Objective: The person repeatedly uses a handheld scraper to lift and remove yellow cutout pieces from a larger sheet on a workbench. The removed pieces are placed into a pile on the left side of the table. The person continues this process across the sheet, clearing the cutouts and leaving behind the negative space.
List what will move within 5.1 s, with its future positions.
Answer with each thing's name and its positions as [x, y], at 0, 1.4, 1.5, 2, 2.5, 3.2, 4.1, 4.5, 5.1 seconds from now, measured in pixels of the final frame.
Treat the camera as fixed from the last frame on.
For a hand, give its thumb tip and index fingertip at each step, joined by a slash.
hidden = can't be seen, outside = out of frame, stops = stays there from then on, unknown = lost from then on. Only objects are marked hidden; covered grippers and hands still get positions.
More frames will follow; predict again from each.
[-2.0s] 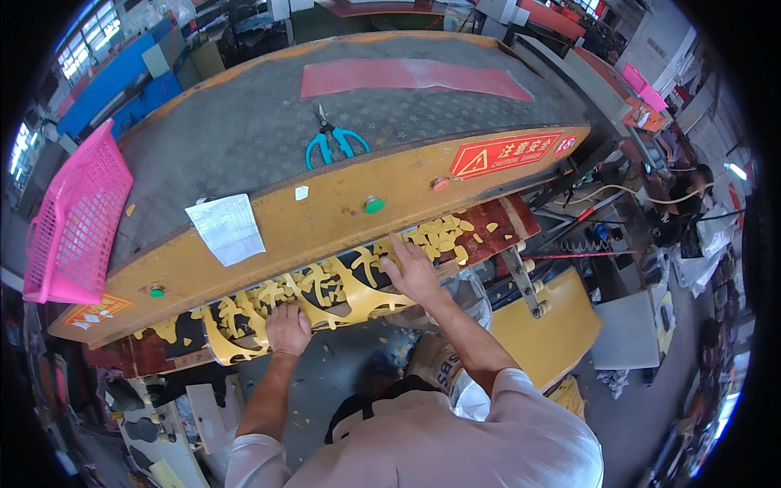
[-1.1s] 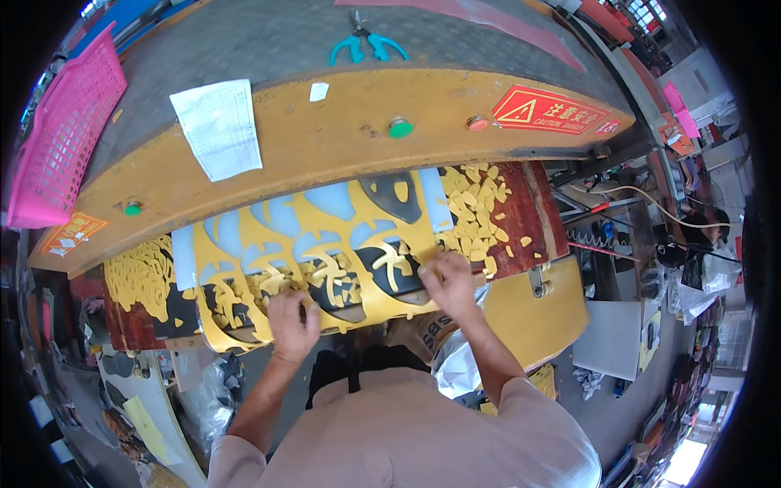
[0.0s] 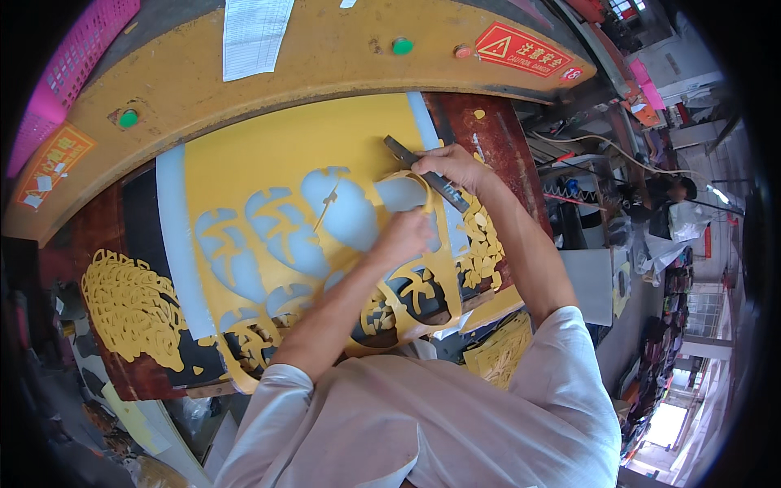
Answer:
yellow sheet with cutouts: [311, 201] [314, 211] [306, 219] [311, 219] [304, 218] [304, 214] [294, 201] [295, 197] [294, 185]
dark metal cutting die: [427, 173] [500, 213] [507, 204] [492, 206] [461, 193] [466, 189] stops
yellow lattice cutout piece: [409, 201] [352, 248] [348, 248] [350, 246] [347, 246] [393, 248] [404, 182] [415, 193] [405, 198]
left hand: [428, 228]/[423, 228] [335, 261]/[326, 256] [334, 261]/[325, 257] [333, 261]/[325, 257] [332, 261]/[324, 258] [397, 261]/[392, 248] [345, 189]/[349, 169] [351, 186]/[351, 169] [388, 174]/[392, 182]
right hand: [415, 169]/[414, 168] [528, 209]/[502, 204] [534, 203]/[507, 198] [516, 203]/[495, 195] [472, 208]/[474, 195] [373, 209]/[381, 193] [405, 147]/[405, 149] [433, 185]/[432, 188] [417, 171]/[413, 166]

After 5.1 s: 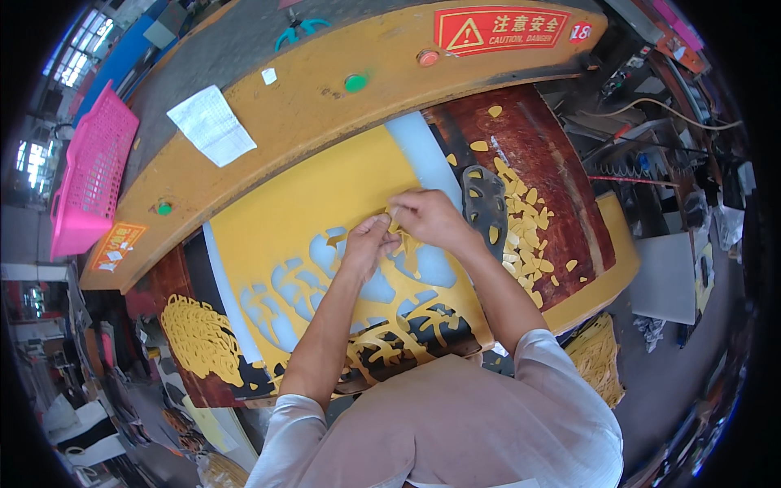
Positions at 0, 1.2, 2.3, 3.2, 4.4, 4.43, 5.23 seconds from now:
yellow sheet with cutouts: [320, 232] [320, 232] [318, 231] [318, 240] [326, 261] [322, 263] [314, 271]
yellow lattice cutout piece: [400, 238] [417, 253] [415, 251] [415, 262] [195, 411] [187, 419] [199, 351]
left hand: [384, 216]/[391, 222] [389, 213]/[393, 217] [392, 220]/[397, 222] [401, 220]/[392, 232] [176, 386]/[183, 378] [163, 391]/[169, 387] [171, 321]/[158, 313]
right hand: [401, 212]/[401, 206] [415, 212]/[413, 204] [432, 193]/[430, 184] [398, 187]/[397, 183] [398, 189]/[394, 181] [399, 189]/[395, 181] [418, 293]/[421, 280]

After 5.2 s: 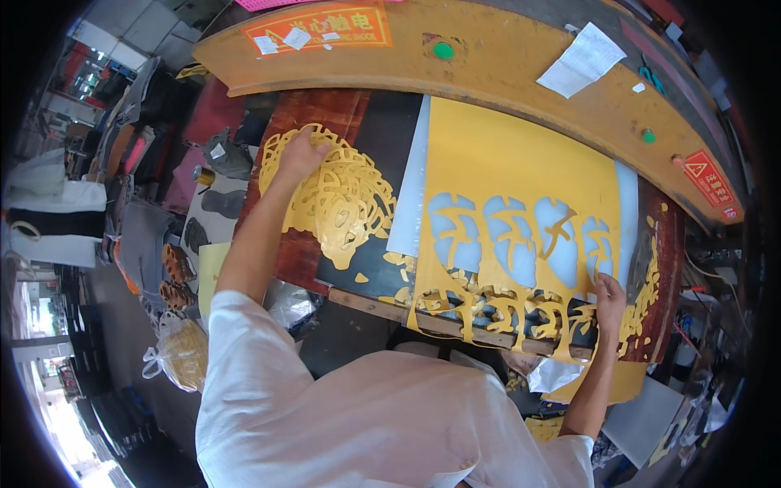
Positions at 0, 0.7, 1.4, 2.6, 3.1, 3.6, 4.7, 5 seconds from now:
yellow sheet with cutouts: [519, 213] [524, 223] [544, 252] [529, 230] [533, 234] [517, 215] [520, 234] [519, 224]
dark metal cutting die: [639, 259] [639, 259] [639, 259] [649, 239] [486, 176] [476, 176] stops
red-brown sliding press table: [512, 220] [512, 220] [512, 220] [512, 220] [512, 220] [512, 220] [495, 240] [492, 233]
left hand: [331, 147]/[314, 130] [416, 274]/[415, 279] [457, 268]/[456, 241] [454, 233]/[458, 204] [443, 220]/[446, 193] [440, 218]/[444, 191] [416, 301]/[414, 277] [421, 287]/[413, 272]
right hand: [601, 282]/[601, 275] [593, 313]/[603, 309] [603, 326]/[607, 324] [645, 244]/[650, 235] [474, 210]/[481, 192] [524, 210]/[536, 195] [526, 205]/[533, 193] [542, 222]/[547, 212]

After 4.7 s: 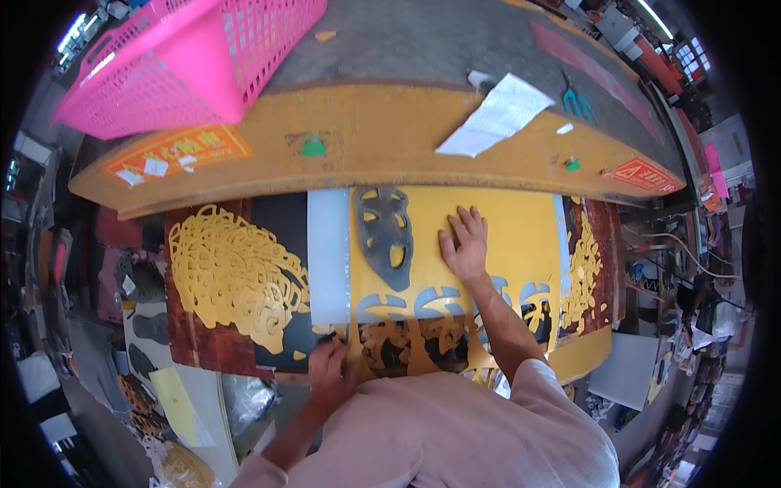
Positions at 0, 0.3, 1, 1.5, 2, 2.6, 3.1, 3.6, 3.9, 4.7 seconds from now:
yellow sheet with cutouts: [445, 262] [442, 255] [449, 247] [444, 252] [440, 225] [456, 223] stops
dark metal cutting die: [384, 234] [384, 234] [384, 234] [384, 234] [384, 234] [383, 167] [415, 158] [427, 156] [432, 163] [436, 167]
red-brown sliding press table: [421, 268] [416, 261] [427, 246] [416, 248] [407, 234] [419, 205] stops
yellow lattice cutout piece: hidden hidden hidden hidden hidden hidden [418, 191] [261, 248] [270, 259] [257, 287]
left hand: [360, 365]/[349, 345] [360, 346]/[346, 336] [344, 267]/[333, 271] [344, 278]/[332, 280] [340, 282]/[330, 282] [355, 209]/[361, 224] [421, 224]/[407, 209] [242, 241]/[249, 254] [254, 270]/[263, 275] [389, 252]/[390, 245]
right hand: [445, 232]/[450, 216] [466, 247]/[469, 235] [561, 218]/[577, 212] [522, 240]/[524, 234] [525, 235]/[521, 237] [365, 217]/[371, 182] [429, 177]/[421, 158] [438, 175]/[423, 156] [445, 181]/[432, 161] [426, 210]/[435, 184]

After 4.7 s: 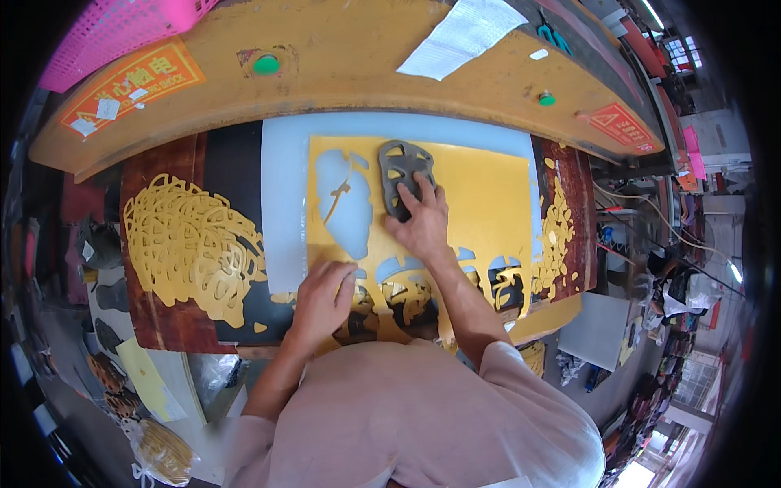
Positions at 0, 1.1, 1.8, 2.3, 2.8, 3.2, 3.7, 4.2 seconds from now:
yellow sheet with cutouts: [421, 232] [421, 232] [421, 232] [420, 283] [402, 261] stops
dark metal cutting die: [406, 178] hidden hidden [405, 278] [385, 237] [442, 260] [450, 255] [453, 263]
red-brown sliding press table: [390, 226] [385, 246] [386, 238] [392, 275] [382, 240] stops
yellow lattice cutout piece: hidden hidden hidden hidden hidden [429, 265] [236, 385] [232, 399]
left hand: [350, 277]/[351, 268] [362, 299]/[359, 290] [355, 292]/[353, 286] [381, 338]/[382, 330] [364, 320]/[369, 307] [461, 316]/[429, 267] [218, 359]/[229, 357] [191, 379]/[205, 381]
right hand: [392, 218]/[404, 186] [556, 237]/[581, 215] [471, 268]/[475, 267] [449, 285]/[464, 262] [364, 270]/[376, 231] [443, 233]/[430, 211] [453, 233]/[436, 210] [456, 235]/[439, 211]

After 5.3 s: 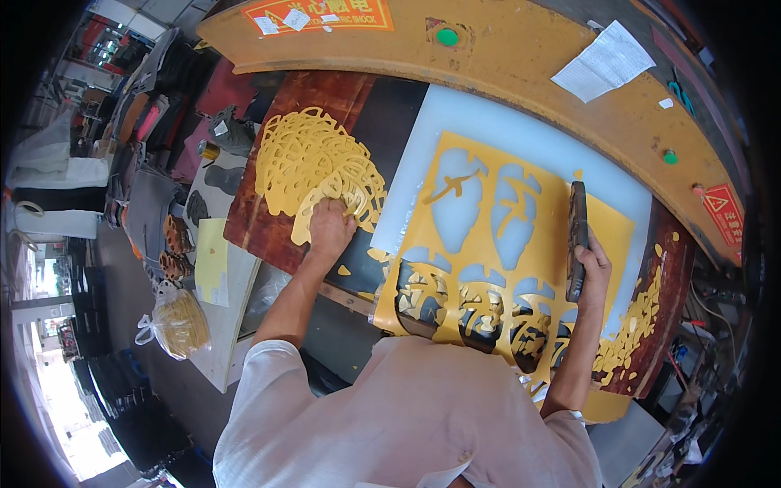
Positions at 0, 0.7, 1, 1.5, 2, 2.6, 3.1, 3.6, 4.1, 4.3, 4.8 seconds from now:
yellow sheet with cutouts: [506, 250] [506, 250] [506, 250] [506, 250] [506, 250] [506, 250] [506, 250] [502, 248] [501, 219] stops
dark metal cutting die: [577, 240] [575, 248] [569, 241] [590, 247] [601, 253] [604, 255] [564, 217] [570, 239] hidden hidden hidden
red-brown sliding press table: [494, 228] [494, 228] [494, 228] [494, 228] [494, 228] [494, 228] [494, 228] [498, 249] [521, 230] [550, 229] [509, 217]
yellow lattice cutout piece: [332, 204] [335, 201] [341, 198] [348, 199] [345, 193] [345, 193] [345, 193] [345, 193] hidden hidden hidden
left hand: [351, 217]/[343, 207] [354, 215]/[352, 210] [342, 219]/[345, 217] [338, 214]/[347, 193] [407, 241]/[409, 237] [481, 287]/[475, 279] [474, 299]/[469, 295] [443, 311]/[437, 312] [494, 249]/[484, 253] [517, 223]/[503, 225] [486, 209]/[481, 212]
right hand: [580, 248]/[584, 227] [570, 258]/[582, 238] [562, 254]/[573, 233] [592, 257]/[594, 234] [592, 264]/[601, 247] [600, 265]/[606, 249] [548, 254]/[560, 230] [612, 314]/[615, 304] [655, 273]/[669, 262] [606, 282]/[607, 279] [581, 258]/[582, 260]

